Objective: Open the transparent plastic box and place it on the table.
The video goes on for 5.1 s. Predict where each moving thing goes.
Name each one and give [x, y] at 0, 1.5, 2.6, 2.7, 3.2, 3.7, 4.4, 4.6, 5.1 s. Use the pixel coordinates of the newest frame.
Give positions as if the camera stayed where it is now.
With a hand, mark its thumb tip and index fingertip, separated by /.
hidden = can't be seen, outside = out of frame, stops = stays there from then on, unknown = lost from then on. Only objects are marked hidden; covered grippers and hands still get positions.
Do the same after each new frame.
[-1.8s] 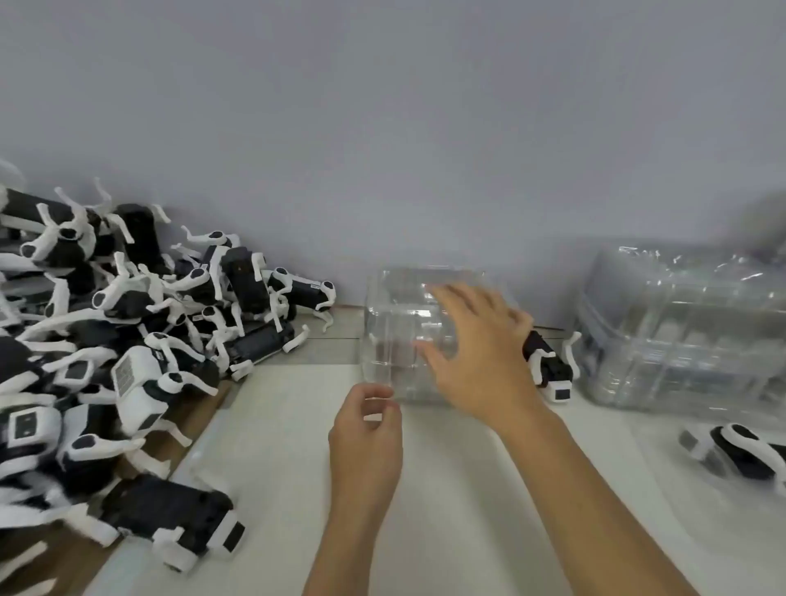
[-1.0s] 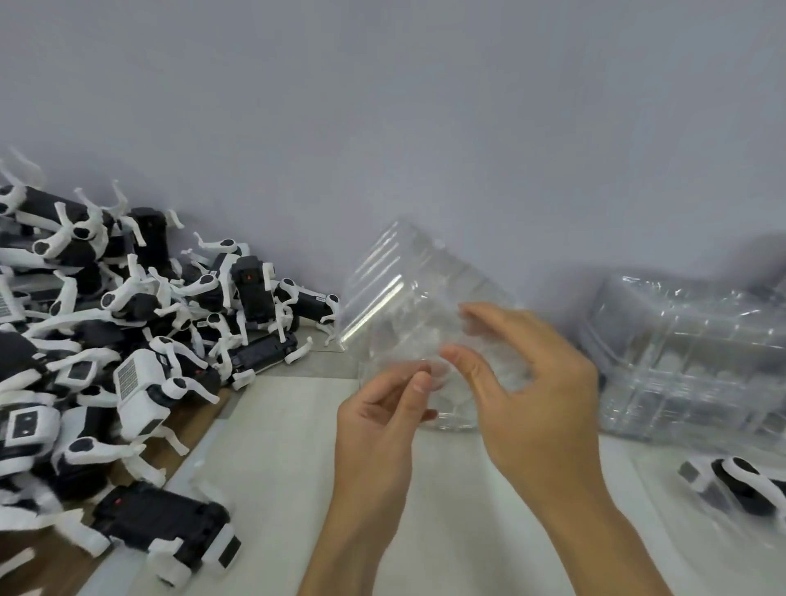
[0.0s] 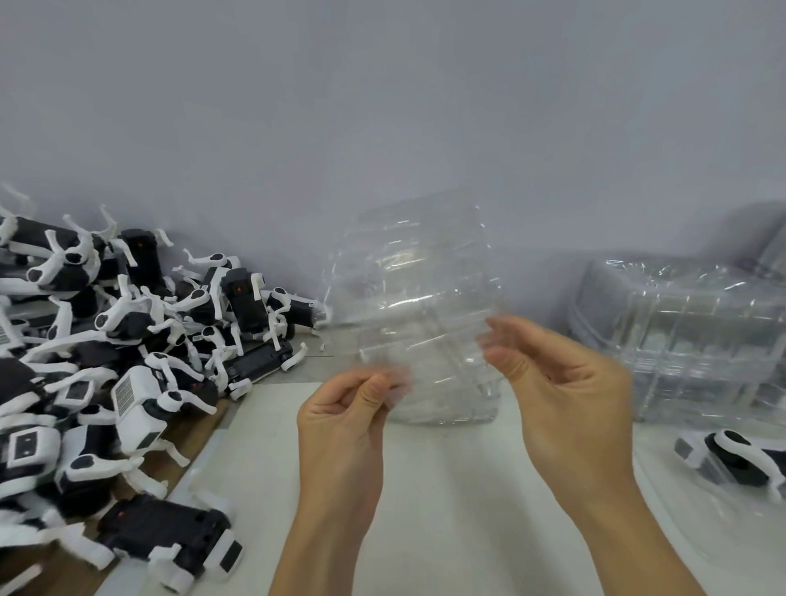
transparent plastic tray: [415, 301] [411, 341] [435, 430] [444, 422] [443, 378] [448, 406] [445, 402] [442, 429] [443, 506]
transparent plastic tray: hidden [506, 285] [522, 291] stops
black and white robot dog toy: [168, 532] [168, 532] [168, 532] [168, 532] [168, 532] [168, 532] [168, 532] [168, 532] [187, 525]
left hand: [387, 380]/[392, 375] [357, 355]/[342, 339] [350, 440]/[337, 393] [361, 434]/[342, 376] [461, 444]/[377, 395] [413, 484]/[383, 375] [370, 419]/[356, 378] [371, 420]/[348, 409] [234, 460]/[210, 437]
right hand: [492, 352]/[494, 319] [519, 321]/[517, 279] [474, 459]/[523, 369] [493, 452]/[546, 350] [496, 417]/[557, 398] [506, 461]/[596, 339] [516, 418]/[504, 421] [514, 421]/[511, 441] [520, 447]/[563, 513]

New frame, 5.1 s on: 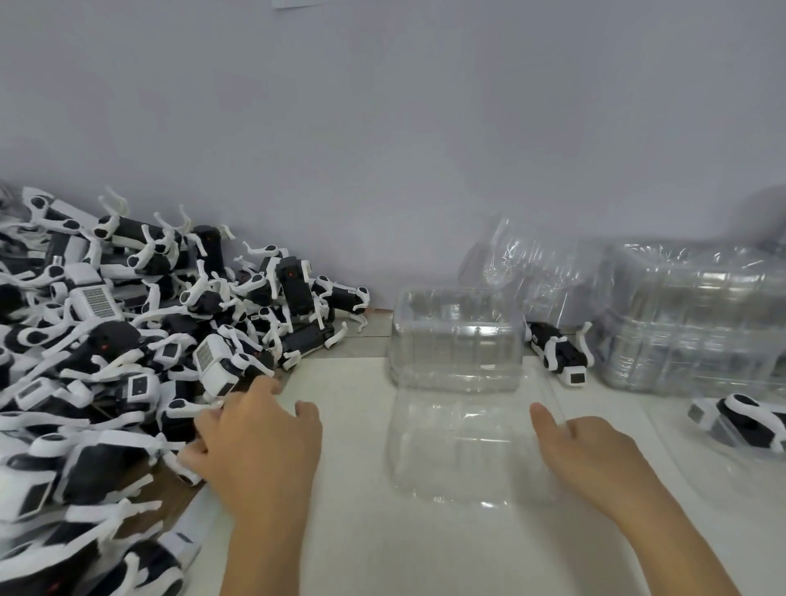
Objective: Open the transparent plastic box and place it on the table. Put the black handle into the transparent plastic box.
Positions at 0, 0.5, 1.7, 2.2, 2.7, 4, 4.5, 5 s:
transparent plastic tray: [467, 449] [467, 449] [467, 449] [467, 449] [460, 455] [450, 455] stops
black and white robot dog toy: [258, 456] [273, 450] [435, 343] [545, 330] [471, 397] [454, 422] [451, 417] [448, 424]
left hand: [296, 402]/[276, 385] [281, 426]/[296, 403] [384, 330]/[383, 323] [383, 364]/[377, 339] [416, 409]/[409, 368] [393, 404]/[396, 374] [388, 397]/[394, 371] [391, 387]/[398, 370]
right hand: [535, 401]/[573, 453] [562, 370]/[566, 360] [425, 406]/[463, 323] [537, 357]/[560, 320] [484, 400]/[476, 377] [484, 407]/[496, 389] [482, 400]/[483, 380] [421, 405]/[417, 423]

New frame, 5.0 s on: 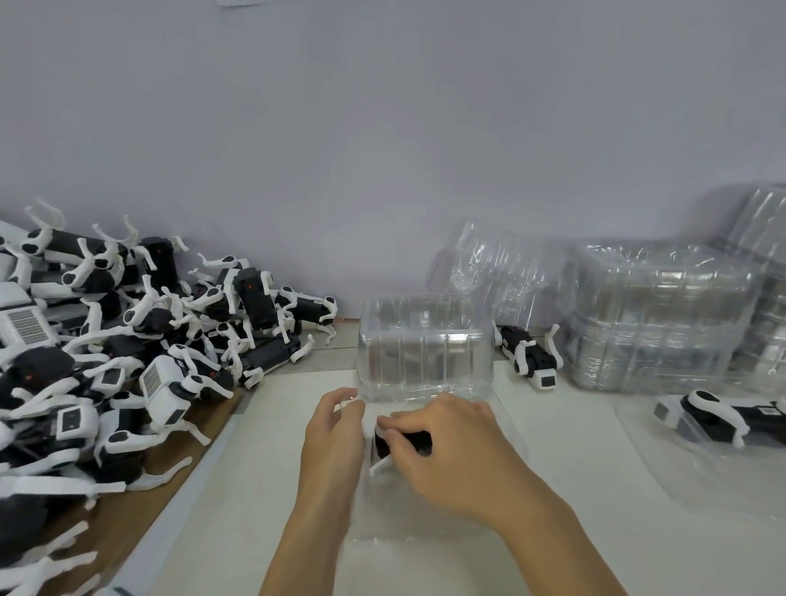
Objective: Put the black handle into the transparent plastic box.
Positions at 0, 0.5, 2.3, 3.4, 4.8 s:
transparent plastic tray: [424, 469] [422, 470] [371, 344] [449, 470] [740, 450]
black and white robot dog toy: [418, 440] [425, 432] [382, 336] [452, 434] [749, 416]
left hand: [359, 403]/[365, 384] [406, 413]/[412, 373] [315, 349]/[379, 357] [465, 417]/[423, 367] [460, 282]/[439, 228]
right hand: [388, 422]/[385, 441] [459, 385]/[447, 403] [410, 379]/[408, 302] [485, 403]/[478, 363] [598, 379]/[580, 375]

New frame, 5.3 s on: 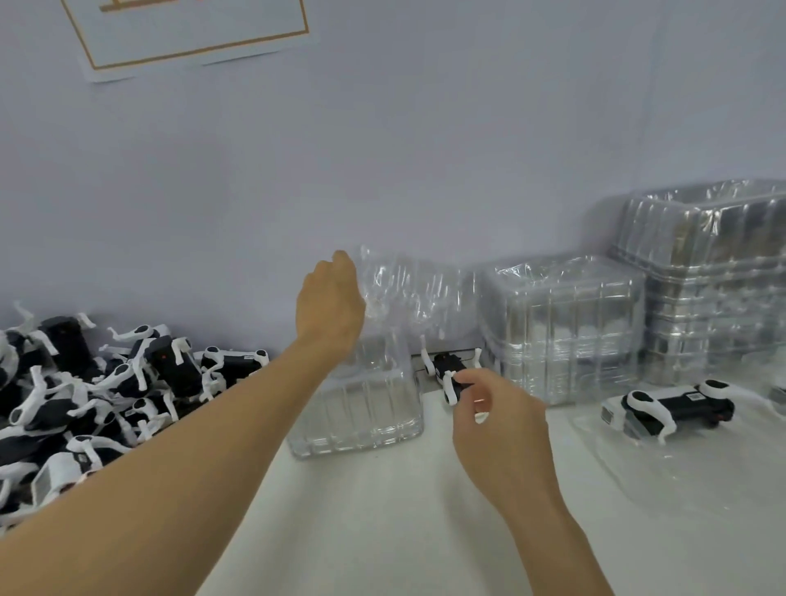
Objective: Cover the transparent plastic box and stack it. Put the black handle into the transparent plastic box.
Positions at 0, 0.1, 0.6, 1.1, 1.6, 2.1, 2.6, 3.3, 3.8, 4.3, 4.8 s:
transparent plastic tray: [415, 292] [395, 279] [305, 319] [302, 365] [174, 361] [260, 334] [318, 348] [266, 361] [334, 524] stops
transparent plastic tray: hidden hidden hidden hidden [422, 287] [470, 290] stops
black and white robot dog toy: [61, 477] [61, 477] [61, 477] [61, 477] [61, 477] [61, 477] [61, 477] [61, 477] [61, 477] [70, 474] [178, 362]
left hand: [329, 284]/[342, 277] [303, 280]/[314, 266] [319, 428]/[317, 408] [326, 500]/[332, 454] [236, 473]/[233, 423] [246, 438]/[215, 398] [255, 438]/[243, 403] [319, 453]/[316, 424] [130, 487]/[126, 489] [77, 483]/[100, 469] [166, 392]/[203, 382]
right hand: [468, 393]/[451, 374] [462, 388]/[444, 371] [402, 393]/[409, 350] [383, 400]/[371, 377] [425, 345]/[432, 330] [414, 365]/[409, 336] [418, 366]/[385, 363] [315, 428]/[315, 414] [406, 544]/[366, 503] [429, 462]/[383, 492] [414, 459]/[375, 436]

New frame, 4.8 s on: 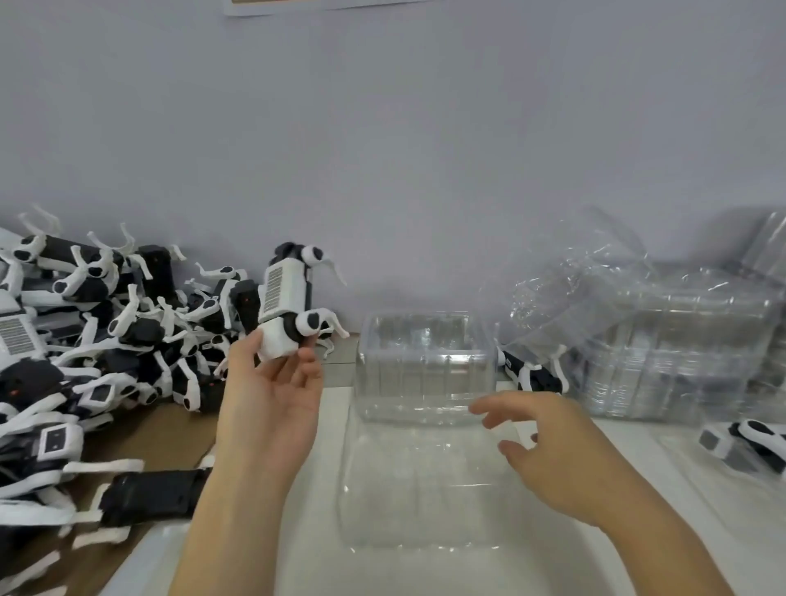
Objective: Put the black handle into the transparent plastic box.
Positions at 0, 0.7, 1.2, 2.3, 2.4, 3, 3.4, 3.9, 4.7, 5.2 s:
black and white robot dog toy: [286, 301] [435, 390] [453, 382] [436, 432] [437, 433] [439, 446] [437, 446] [430, 449] [441, 442] [442, 440]
black and white robot dog toy: [152, 495] [170, 486] stops
left hand: [272, 329]/[301, 327] [379, 342]/[411, 391] [370, 407]/[376, 389] [387, 399]/[397, 405] [392, 401]/[403, 408] [391, 426]/[390, 405] [382, 428]/[387, 406] [392, 413]/[384, 399] [398, 410]/[380, 395] [404, 410]/[379, 395]
right hand: [498, 443]/[465, 412] [426, 423]/[428, 362] [454, 400]/[462, 359] [454, 435]/[450, 430] [452, 435]/[453, 434] [452, 439]/[444, 430] [439, 441]/[429, 404] [399, 436]/[398, 431] [484, 424]/[487, 424] [493, 425]/[496, 436]

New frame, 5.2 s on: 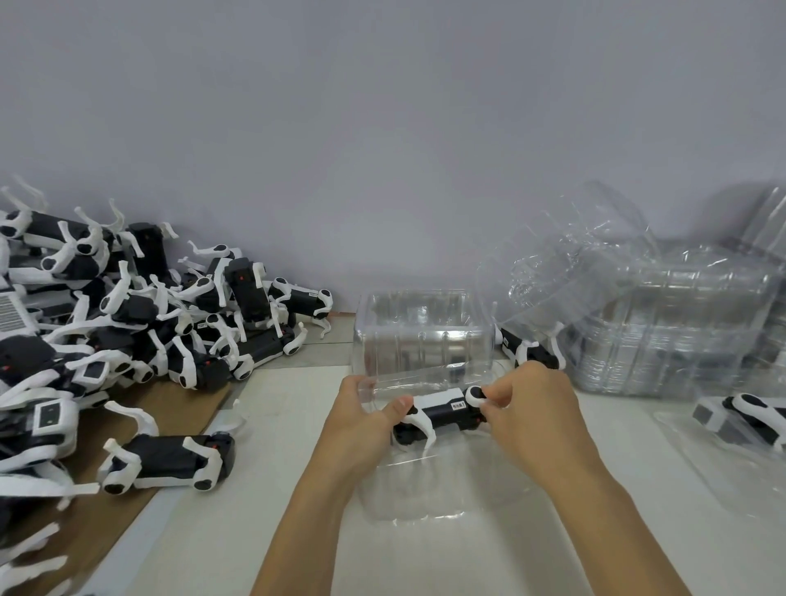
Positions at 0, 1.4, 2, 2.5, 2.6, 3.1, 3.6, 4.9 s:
transparent plastic tray: [436, 449] [439, 453] [432, 421] [370, 302] [376, 304] [383, 302] [393, 302] [544, 455]
black and white robot dog toy: [440, 414] [447, 414] [430, 393] [389, 293] [390, 292] [396, 294] [408, 302] [535, 428]
left hand: [402, 386]/[376, 371] [474, 430]/[448, 380] [464, 441]/[448, 374] [327, 294]/[404, 312] [329, 296]/[412, 312] [329, 306]/[391, 306] [374, 310]/[405, 306] [346, 341]/[369, 341]
right hand: [490, 400]/[494, 411] [492, 345]/[468, 332] [590, 307]/[563, 288] [424, 343]/[415, 315] [423, 341]/[418, 313] [417, 356]/[417, 325] [443, 350]/[438, 328] [407, 373]/[386, 369]

